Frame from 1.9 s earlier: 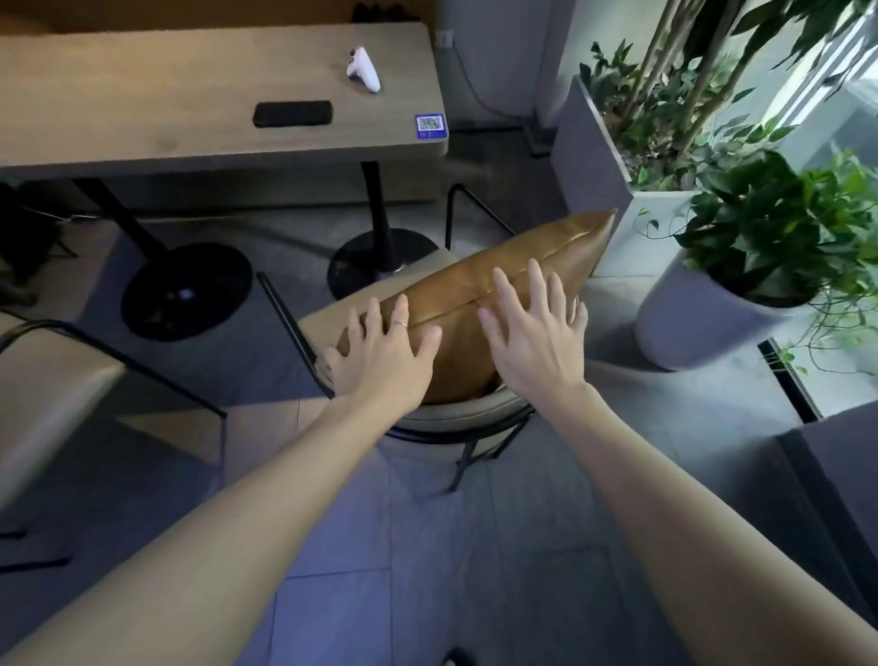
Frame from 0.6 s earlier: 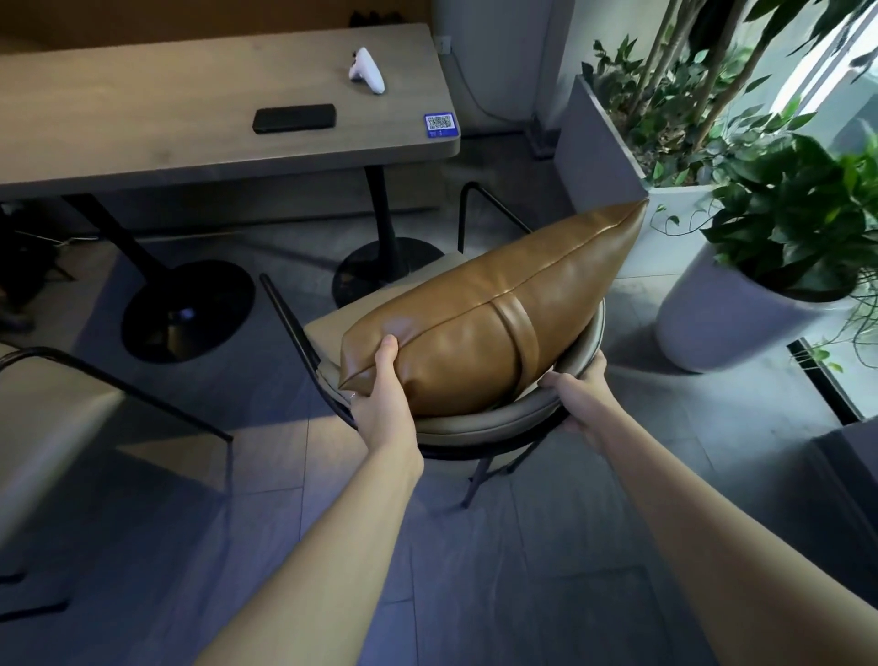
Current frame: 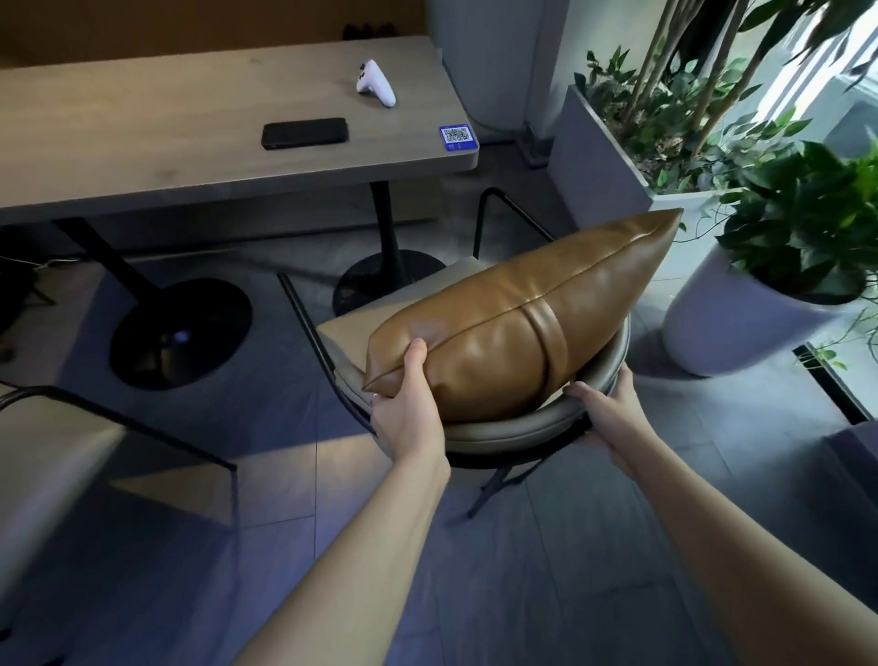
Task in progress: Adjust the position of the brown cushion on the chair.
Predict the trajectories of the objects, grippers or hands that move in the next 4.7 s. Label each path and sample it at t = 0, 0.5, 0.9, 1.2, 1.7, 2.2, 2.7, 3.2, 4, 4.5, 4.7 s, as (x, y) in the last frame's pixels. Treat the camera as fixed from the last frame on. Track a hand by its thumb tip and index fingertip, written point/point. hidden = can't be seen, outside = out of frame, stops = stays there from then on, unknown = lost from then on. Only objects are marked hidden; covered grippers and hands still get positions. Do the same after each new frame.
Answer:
brown leather cushion: (519, 319) (456, 300) (413, 282) (399, 279) (393, 276) (351, 288) (339, 303) (318, 298) (306, 300) (328, 300) (365, 295)
grey chair with black metal frame: (480, 423) (435, 394) (407, 370) (391, 362) (398, 367) (399, 373) (396, 395) (374, 394) (371, 393) (382, 383) (376, 341)
left hand: (417, 337)/(392, 377) (349, 287)/(333, 325) (297, 257)/(286, 290) (281, 243)/(279, 270) (349, 243)/(307, 177) (501, 253)/(470, 184) (498, 268)/(468, 208) (477, 257)/(450, 200) (470, 265)/(443, 206) (450, 248)/(430, 192) (386, 200)/(362, 159)
right hand: (565, 385)/(594, 361) (491, 361)/(552, 347) (435, 335)/(508, 327) (409, 325)/(484, 321) (470, 311)/(518, 307) (475, 291)/(507, 279) (477, 322)/(504, 297) (461, 318)/(493, 290) (450, 316)/(488, 294) (456, 311)/(477, 312) (429, 259)/(447, 271)

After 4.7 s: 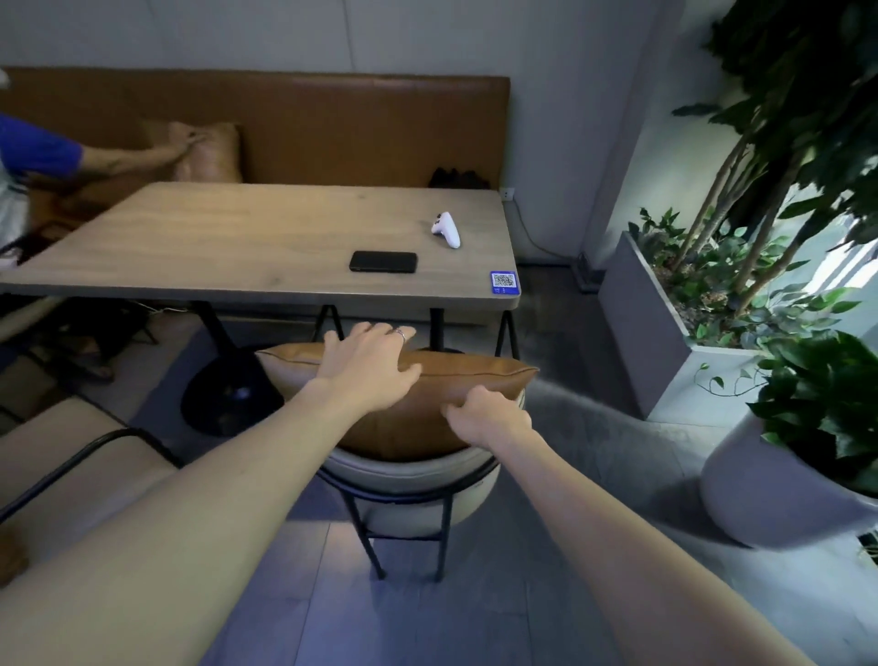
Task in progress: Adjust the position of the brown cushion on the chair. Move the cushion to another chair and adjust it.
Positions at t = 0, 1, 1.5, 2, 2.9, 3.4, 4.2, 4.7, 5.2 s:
brown leather cushion: (401, 398) (193, 436) stops
brown leather cushion: (11, 555) (11, 555) (11, 555) outside (86, 486) (67, 494) (161, 468) (174, 448) (211, 419)
grey chair with black metal frame: (75, 481) (75, 481) (75, 481) (75, 481) (75, 481) (121, 567) (178, 543) (187, 529) (207, 493)

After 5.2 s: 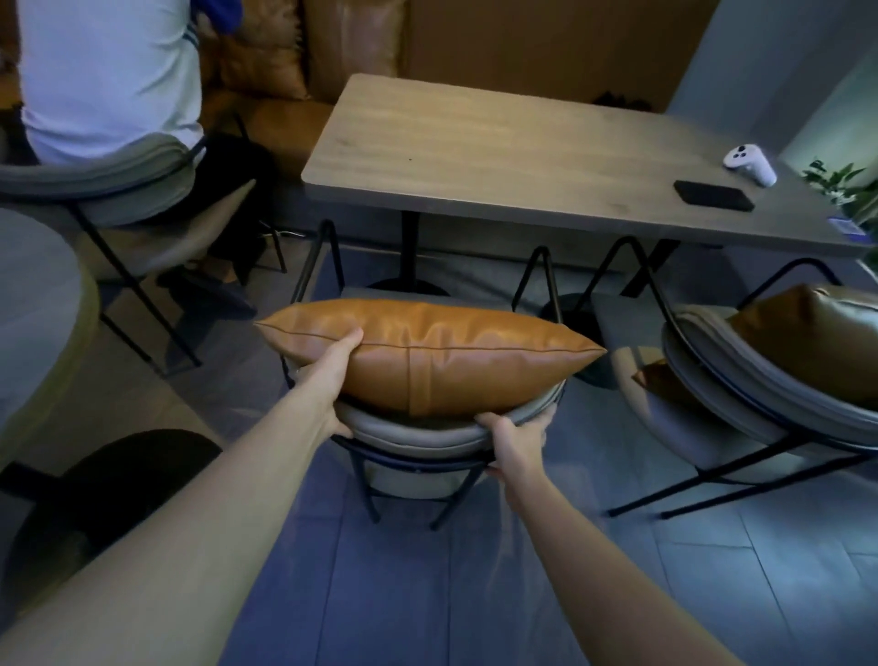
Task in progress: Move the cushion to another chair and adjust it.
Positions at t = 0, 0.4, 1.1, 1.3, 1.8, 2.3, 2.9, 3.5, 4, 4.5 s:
brown leather cushion: (432, 357) (434, 345) (440, 346) (435, 346) (420, 356) (405, 339) (408, 340) (424, 335) stops
grey chair with black metal frame: (428, 433) (429, 422) (455, 425) (455, 428) (445, 434) (435, 422) (437, 425) (437, 423) (447, 416) (441, 415)
left hand: (368, 320)/(333, 361) (368, 305)/(332, 346) (341, 318)/(315, 343) (336, 321)/(315, 339) (311, 350)/(290, 361) (300, 319)/(275, 336) (301, 319)/(285, 340) (319, 319)/(305, 339) (332, 320)/(319, 336) (328, 319)/(315, 337)
right hand: (473, 408)/(551, 398) (474, 399)/(550, 394) (330, 448)/(343, 408) (323, 462)/(331, 408) (309, 443)/(306, 417) (285, 416)/(291, 373) (295, 410)/(300, 370) (314, 405)/(317, 371) (328, 400)/(331, 355) (330, 399)/(328, 361)

